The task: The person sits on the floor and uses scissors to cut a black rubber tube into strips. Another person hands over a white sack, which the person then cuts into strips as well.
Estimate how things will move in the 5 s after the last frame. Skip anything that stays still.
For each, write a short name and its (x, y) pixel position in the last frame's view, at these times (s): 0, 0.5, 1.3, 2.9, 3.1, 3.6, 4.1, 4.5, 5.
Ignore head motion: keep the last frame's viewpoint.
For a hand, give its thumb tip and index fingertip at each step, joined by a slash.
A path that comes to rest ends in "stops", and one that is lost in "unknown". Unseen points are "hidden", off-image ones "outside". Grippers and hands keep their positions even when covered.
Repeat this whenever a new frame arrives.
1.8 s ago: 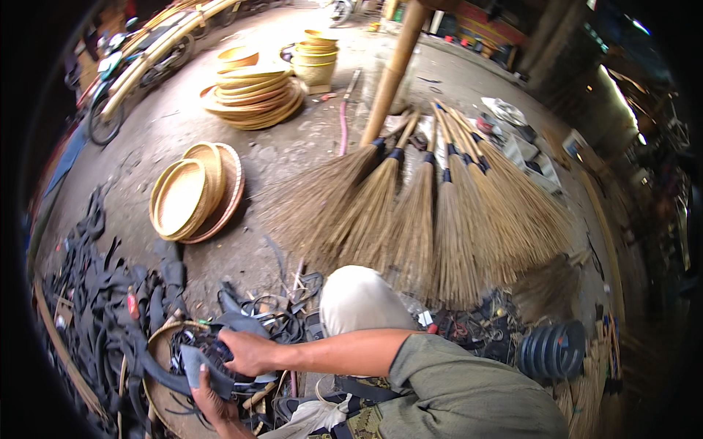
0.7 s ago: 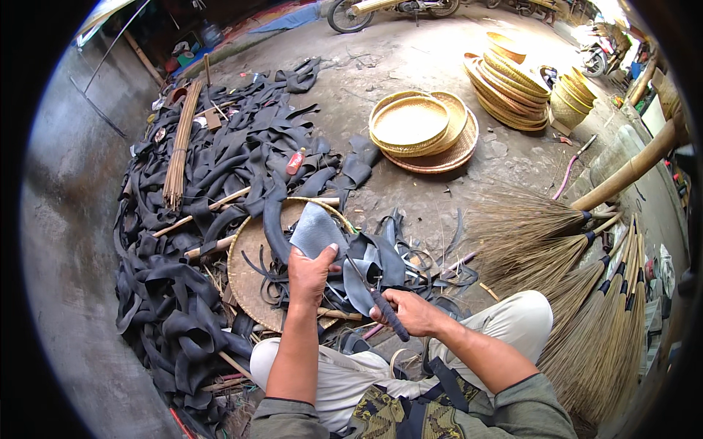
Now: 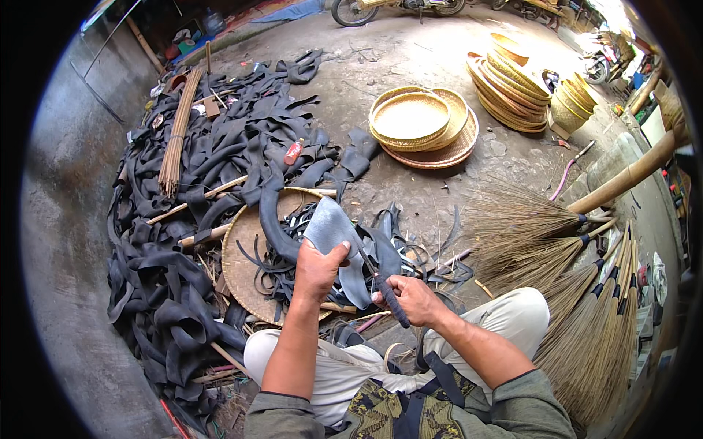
scissors with dark wrapped handles: (382, 285) (382, 282) (394, 276) (385, 278) (387, 275) (386, 275) (384, 277) (384, 276) (384, 271)
grey-black rubber tube piece: (336, 239) (347, 241) (360, 245) (347, 245) (353, 242) (352, 246) (350, 241) (349, 237) (346, 235)
left hand: (348, 242)/(340, 227) (354, 241)/(349, 229) (367, 253)/(369, 241) (354, 247)/(348, 234) (363, 251)/(358, 237) (358, 249)/(356, 237) stops
right hand: (374, 298)/(383, 299) (370, 295)/(386, 298) (380, 286)/(392, 291) (372, 293)/(388, 293) (375, 290)/(389, 291) (374, 292)/(395, 294) (373, 294)/(394, 294) (374, 291)/(398, 286) (373, 292)/(400, 284)

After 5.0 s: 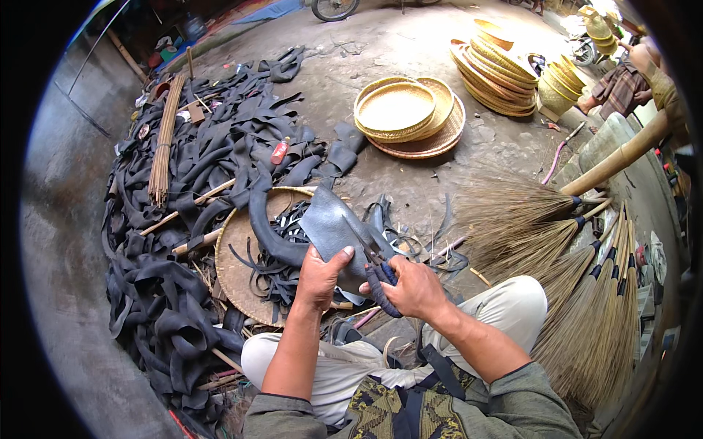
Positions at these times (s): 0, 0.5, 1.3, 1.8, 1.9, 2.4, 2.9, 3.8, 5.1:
scissors with dark wrapped handles: (375, 267) (366, 276) (379, 275) (386, 261) (378, 267) (448, 208) (360, 288) (375, 287) (376, 284)
grey-black rubber tube piece: (334, 233) (330, 242) (352, 255) (346, 256) (347, 253) (394, 264) (301, 241) (320, 236) (331, 242)
left hand: (349, 248)/(340, 232) (341, 248)/(334, 235) (361, 264)/(351, 230) (350, 250)/(344, 229) (344, 243)/(342, 228) (386, 281)/(389, 269) (297, 230)/(297, 229) (335, 242)/(319, 223) (344, 247)/(337, 231)
right hand: (364, 289)/(392, 278) (361, 287)/(384, 274) (367, 287)/(390, 275) (367, 285)/(384, 261) (370, 284)/(379, 263) (428, 219)/(425, 222) (352, 301)/(362, 292) (366, 307)/(383, 294) (366, 300)/(387, 294)

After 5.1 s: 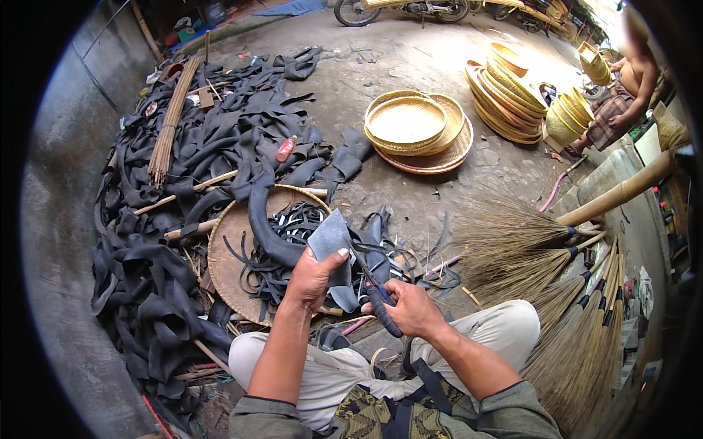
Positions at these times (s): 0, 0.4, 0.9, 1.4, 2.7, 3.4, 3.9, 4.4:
grey-black rubber tube piece: (334, 247) (341, 248) (344, 249) (349, 246) (344, 248) (336, 241) (339, 242) (344, 246)
right hand: (364, 309)/(384, 304) (362, 305)/(385, 303) (365, 302)/(383, 296) (362, 300)/(384, 294) (364, 302)/(392, 292) stops

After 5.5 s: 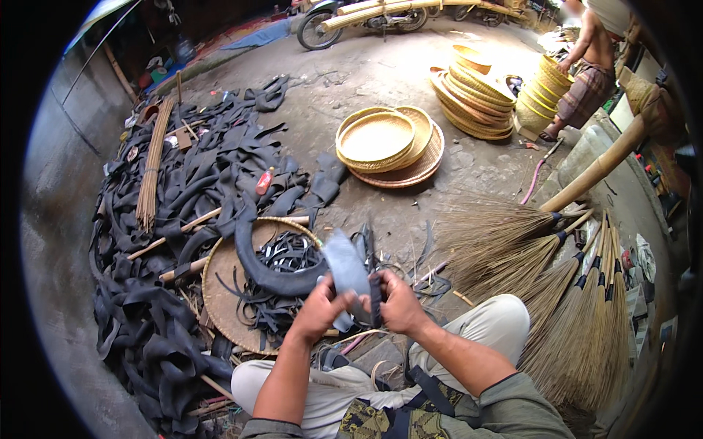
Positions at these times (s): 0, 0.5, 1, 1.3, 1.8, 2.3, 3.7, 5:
scissors with dark wrapped handles: (373, 280) (388, 267) (356, 314) (349, 315) (361, 312) (362, 308) (356, 298) (362, 301)
grey-black rubber tube piece: (347, 269) (348, 283) (294, 260) (300, 264) (302, 260) (316, 265) (335, 274) (332, 262)
left hand: (351, 293)/(349, 277) (346, 287)/(346, 267) (300, 267)/(287, 250) (302, 268)/(288, 251) (311, 267)/(295, 252) (326, 271)/(311, 254) (338, 281)/(331, 256) (338, 277)/(332, 256)
right hand: (364, 295)/(370, 281) (377, 272)/(381, 272) (345, 328)/(358, 316) (341, 331)/(358, 320) (354, 330)/(364, 318) (351, 324)/(366, 318) (344, 311)/(362, 310) (349, 314)/(362, 313)

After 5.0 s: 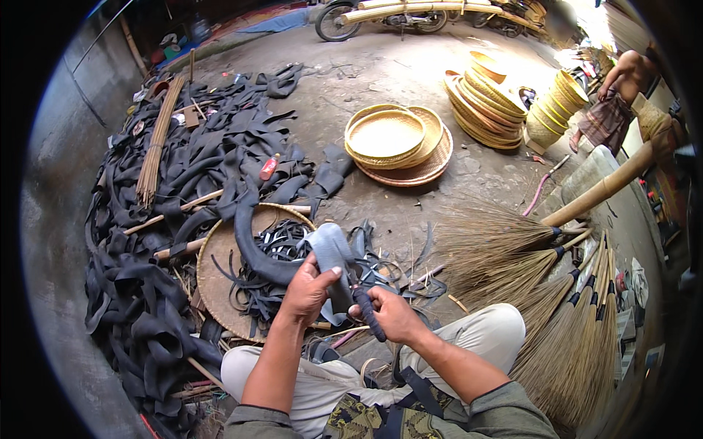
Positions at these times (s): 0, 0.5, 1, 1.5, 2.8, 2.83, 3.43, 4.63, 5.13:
scissors with dark wrapped handles: (360, 296) (362, 294) (361, 293) (359, 295) (356, 294) (357, 295) (359, 295) (426, 248) (360, 306)
grey-black rubber tube piece: (334, 255) (333, 254) (332, 256) (329, 261) (329, 262) (329, 262) (336, 275) (358, 273) (303, 258)
left hand: (339, 270)/(335, 248) (342, 273)/(336, 246) (338, 269)/(332, 247) (336, 271)/(329, 246) (334, 271)/(325, 248) (337, 274)/(329, 250) (339, 274)/(328, 247) (359, 284)/(366, 279) (303, 251)/(293, 232)
right hand: (347, 309)/(359, 308) (347, 306)/(362, 307) (348, 309)/(366, 304) (345, 313)/(371, 307) (343, 316)/(374, 303) (344, 315)/(375, 302) (348, 308)/(374, 301) (412, 250)/(411, 256) (352, 323)/(358, 317)

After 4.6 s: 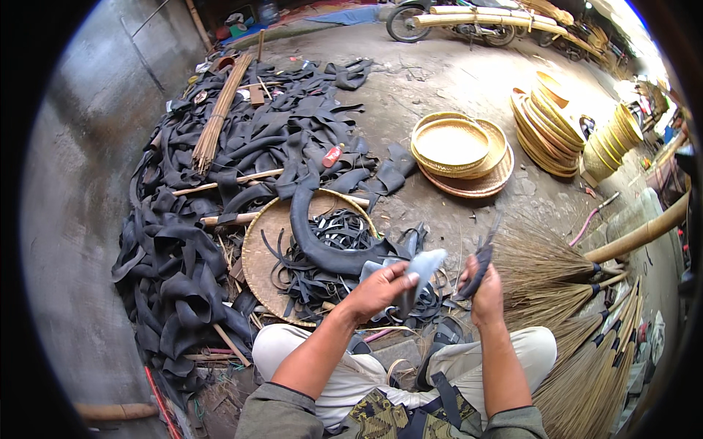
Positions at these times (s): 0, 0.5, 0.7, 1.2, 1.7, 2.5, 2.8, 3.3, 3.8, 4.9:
scissors with dark wrapped handles: (482, 259) (409, 305) (406, 305) (415, 300) (416, 298) (419, 296) (417, 298) (415, 300) stops
grey-black rubber tube piece: (415, 272) (363, 248) (366, 244) (382, 249) (389, 255) (399, 260) (391, 257) (392, 255) stops
left hand: (415, 283)/(421, 279) (365, 241)/(357, 221) (373, 246)/(354, 223) (391, 260)/(373, 234) (396, 264)/(390, 244) (404, 270)/(399, 247) (397, 259)/(392, 237) (392, 258)/(389, 237) (391, 261)/(390, 243) (394, 265)/(390, 245)
right hand: (469, 259)/(467, 264) (398, 320)/(403, 315) (397, 322)/(403, 315) (401, 314)/(409, 314) (402, 311)/(411, 313) (404, 303)/(412, 304) (403, 307)/(410, 308) (400, 307)/(410, 309) (401, 307)/(409, 307) (395, 310)/(414, 306)

